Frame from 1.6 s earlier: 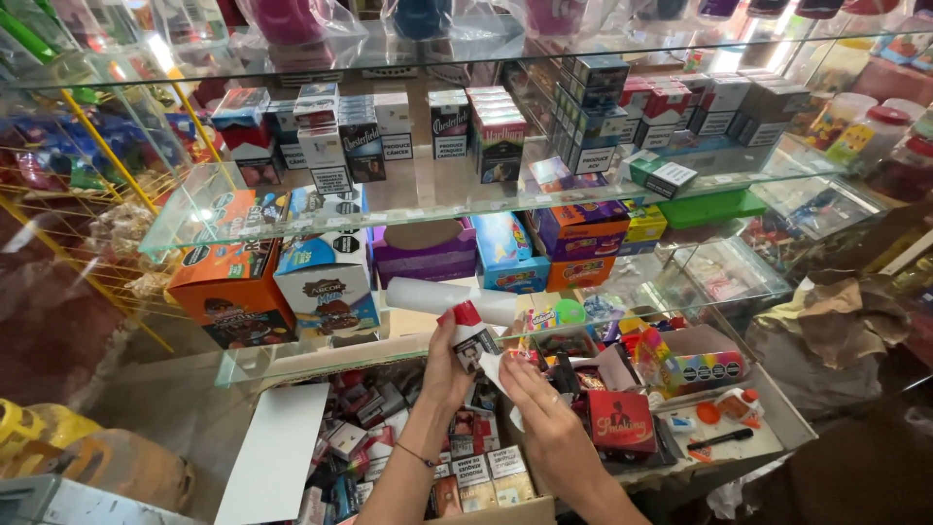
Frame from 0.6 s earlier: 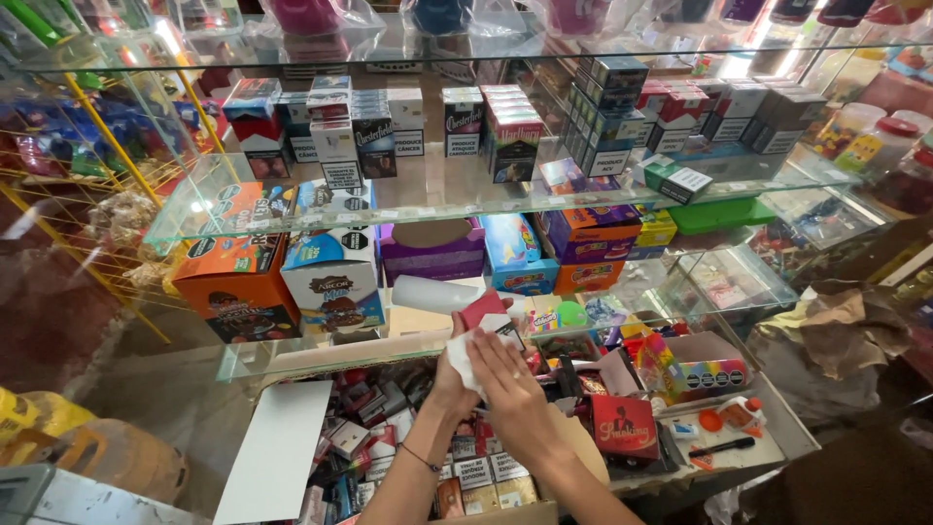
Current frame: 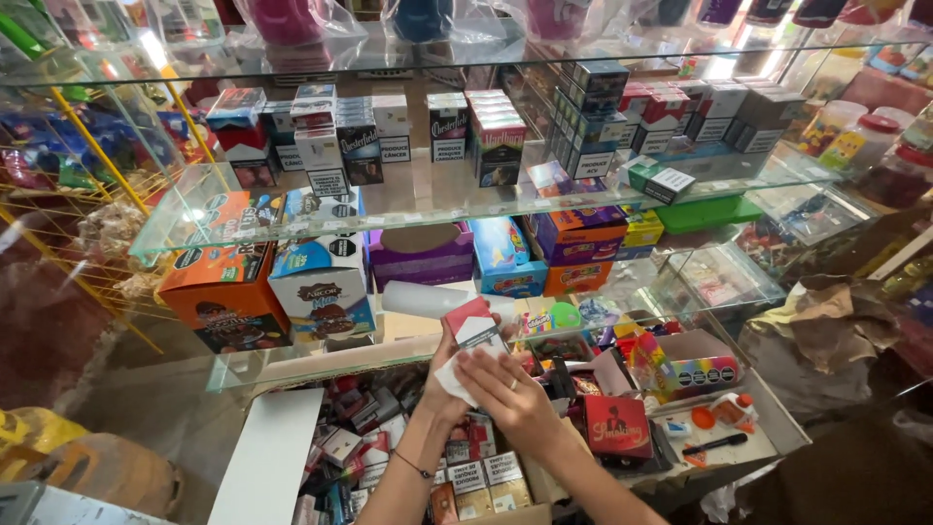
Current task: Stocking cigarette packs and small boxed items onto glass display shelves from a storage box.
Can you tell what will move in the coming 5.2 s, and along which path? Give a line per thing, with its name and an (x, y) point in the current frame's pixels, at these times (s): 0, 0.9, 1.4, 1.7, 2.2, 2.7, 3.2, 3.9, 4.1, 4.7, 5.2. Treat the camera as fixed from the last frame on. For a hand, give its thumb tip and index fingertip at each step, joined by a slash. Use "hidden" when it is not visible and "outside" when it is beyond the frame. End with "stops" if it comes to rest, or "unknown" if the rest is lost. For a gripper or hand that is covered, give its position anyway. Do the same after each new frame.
red and white Marlboro pack: (474, 331) (502, 345) (521, 340) (539, 356) (701, 147) (650, 110) (636, 105) (636, 91) stops
white cleaning wipe: (453, 379) (514, 315) (566, 358) (568, 368) (742, 179) (670, 142) (644, 140) (626, 156) (615, 158) (604, 174) (596, 180)
left hand: (447, 317)/(490, 307) (509, 345)/(507, 312) (498, 350)/(517, 318) (528, 365)/(527, 324) (504, 337)/(526, 318) (506, 337)/(528, 320) (508, 337)/(527, 320) (609, 218)/(582, 176) (649, 158)/(572, 123) (633, 126)/(563, 100) (621, 126)/(550, 103)
right hand: (494, 380)/(459, 369) (537, 331)/(507, 327) (560, 344)/(540, 310) (539, 376)/(536, 356) (716, 161)/(731, 130) (680, 124)/(656, 100) (645, 118)/(627, 94) (639, 139)/(634, 99) (625, 143)/(619, 105) (595, 146)/(584, 121) (587, 160)/(593, 117)

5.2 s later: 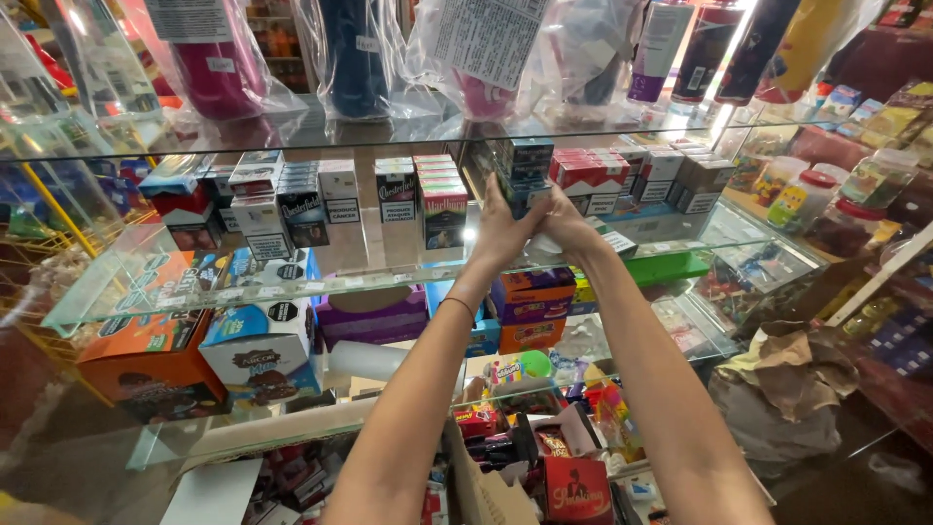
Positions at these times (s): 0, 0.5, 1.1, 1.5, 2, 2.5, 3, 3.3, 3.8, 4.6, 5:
white cleaning wipe: (544, 245) (543, 244) (513, 249) (510, 248) (505, 254) (546, 300) (570, 371) (575, 392) (540, 357) (558, 235) (541, 234)
stack of dark blue cigarette packs: (525, 178) (515, 189) (489, 189) stops
black Chesterfield pack: (395, 190) (395, 190) (395, 190) (395, 190) (395, 190) (395, 190) (398, 193) (397, 205) (430, 262) (522, 195) (517, 186)
left hand: (555, 202)/(493, 175) (443, 214)/(404, 182) (448, 243)/(402, 197) (443, 241)/(410, 200) (439, 237)/(416, 204) (367, 214)/(374, 161) (383, 214)/(378, 169) (388, 232)/(383, 196) (398, 289)/(415, 255) (450, 262)/(395, 203) (454, 256)/(403, 212)
right hand: (533, 226)/(539, 184) (516, 241)/(513, 192) (482, 248)/(492, 184) (474, 248)/(479, 187) (466, 254)/(466, 201) (538, 274)/(547, 221) (552, 341)/(544, 315) (558, 358)/(548, 333) (490, 342)/(509, 280) (522, 209)/(517, 171) (513, 204)/(507, 162)

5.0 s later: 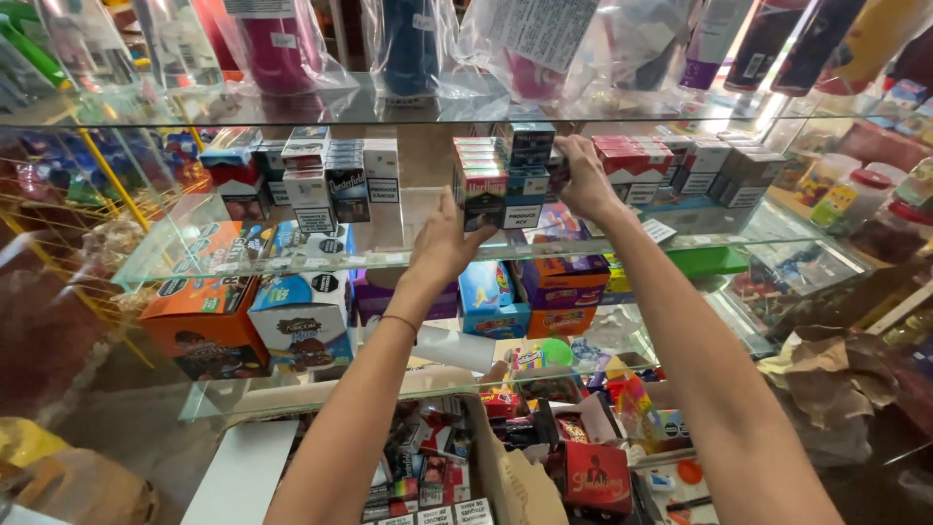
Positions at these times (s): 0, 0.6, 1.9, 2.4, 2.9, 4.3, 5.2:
white cleaning wipe: (579, 217) (554, 215) (558, 228) (574, 217) (585, 394) (439, 386) (472, 384)
pink and green Marlboro pack: hidden hidden hidden hidden (479, 409) (470, 371) (470, 382)
left hand: (494, 232)/(446, 188) (492, 221)/(449, 190) (439, 396)/(443, 394) (385, 436)/(412, 401) (479, 414)/(481, 388) (439, 361)/(466, 383) (480, 396)/(488, 361)
right hand: (552, 186)/(550, 143) (543, 184)/(562, 151) (544, 208)/(573, 177) (563, 207)/(572, 188) (575, 394)/(582, 368) (430, 431)/(436, 381) (495, 414)/(471, 384)

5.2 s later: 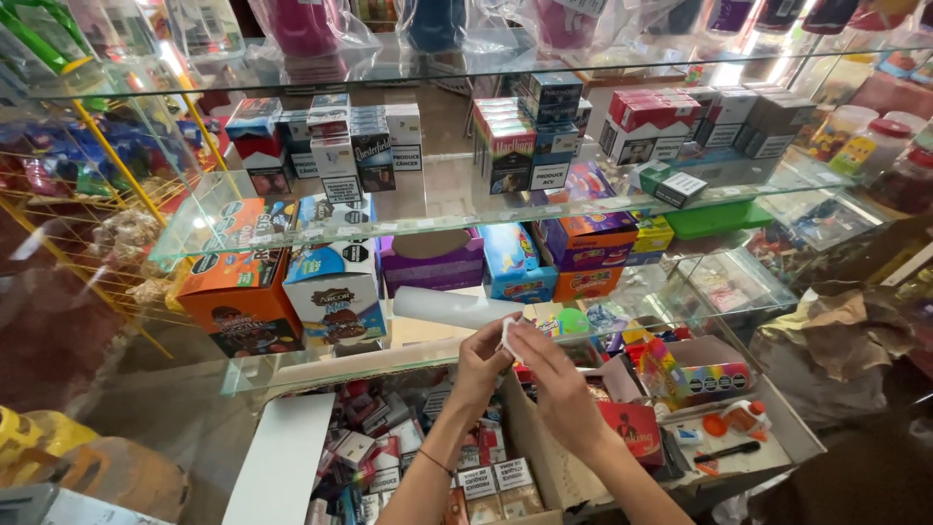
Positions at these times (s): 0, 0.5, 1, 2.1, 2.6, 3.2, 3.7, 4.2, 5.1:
white cleaning wipe: (510, 335) (523, 338) (546, 337) (529, 372) (503, 308) (512, 366) (526, 390) (553, 385) hidden
pink and green Marlboro pack: (506, 335) (516, 343) (526, 359) (489, 331) (497, 343) (487, 322) (496, 318) (505, 335) (499, 102)
left hand: (518, 347)/(521, 316) (522, 352)/(529, 322) (514, 347)/(533, 330) (450, 317)/(490, 310) (494, 322)/(530, 309) (482, 323)/(478, 296) (517, 340)/(473, 296) (512, 344)/(484, 304) (460, 327)/(489, 301)
right hand: (534, 364)/(511, 334) (548, 360)/(520, 335) (564, 342)/(536, 329) (541, 389)/(533, 354) (512, 346)/(499, 306) (519, 361)/(513, 333) (534, 386)/(519, 363) (522, 392)/(554, 329) (525, 119)/(515, 96)

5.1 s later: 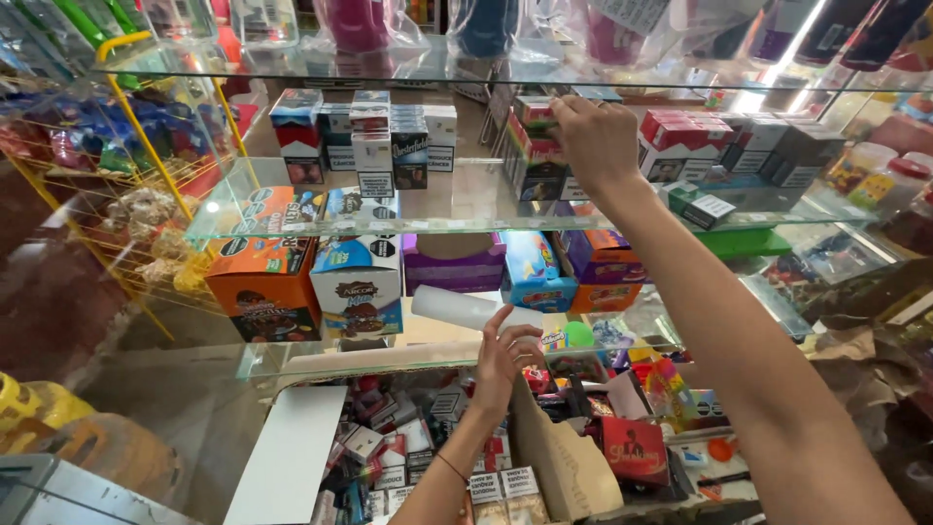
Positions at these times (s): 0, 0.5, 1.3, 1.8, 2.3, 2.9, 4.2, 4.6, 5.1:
white cleaning wipe: hidden hidden (625, 392) (512, 425) (541, 397) (533, 316) (503, 335) (510, 372) (516, 327)
white Chesterfield pack: hidden hidden hidden hidden (504, 407) (505, 364) (505, 342) (509, 345) (509, 367)
left hand: (481, 330)/(509, 306) (485, 328)/(511, 302) (518, 378)/(519, 391) (456, 393)/(477, 373) (498, 421)/(484, 414) (498, 331)/(518, 343) (490, 329)/(520, 319) (489, 327)/(519, 314) (509, 335)/(517, 324)
right hand: (560, 130)/(554, 107) (559, 132)/(568, 140) (558, 239)/(554, 238) (498, 422)/(492, 409) (537, 413)/(526, 392) (532, 354)/(523, 324) (469, 396)/(477, 344) (541, 406)/(499, 383) (529, 370)/(502, 335)

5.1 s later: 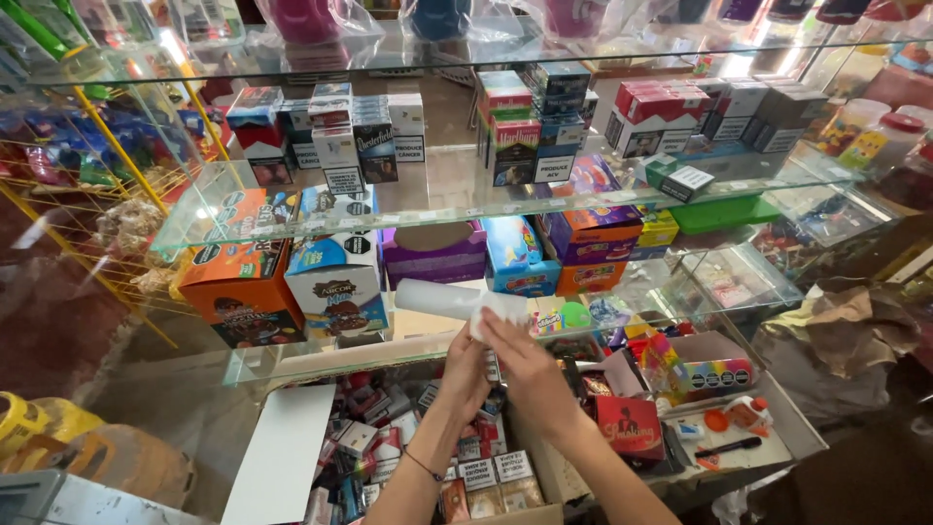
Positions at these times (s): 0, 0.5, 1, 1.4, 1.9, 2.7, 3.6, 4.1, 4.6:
white cleaning wipe: (496, 315) (524, 379) (495, 337) (520, 312) (493, 347) (528, 353) (433, 194) (422, 188) (419, 187)
white Chesterfield pack: (493, 354) (490, 343) (481, 346) (487, 338) (486, 324) (477, 331) (417, 139) (409, 128) (408, 127)
left hand: (490, 323)/(500, 311) (490, 325)/(470, 298) (503, 346)/(471, 314) (484, 323)/(474, 308) (469, 321)/(464, 299) (462, 318)/(444, 292) (446, 318)/(446, 294) (442, 313)/(444, 294) (514, 338)/(528, 375)
right hand: (512, 357)/(481, 323) (538, 415)/(520, 382) (508, 371)/(490, 341) (530, 348)/(520, 313) (517, 381)/(485, 360) (487, 348)/(492, 325) (423, 160)/(426, 161) (413, 155)/(428, 173) (404, 148)/(432, 166)

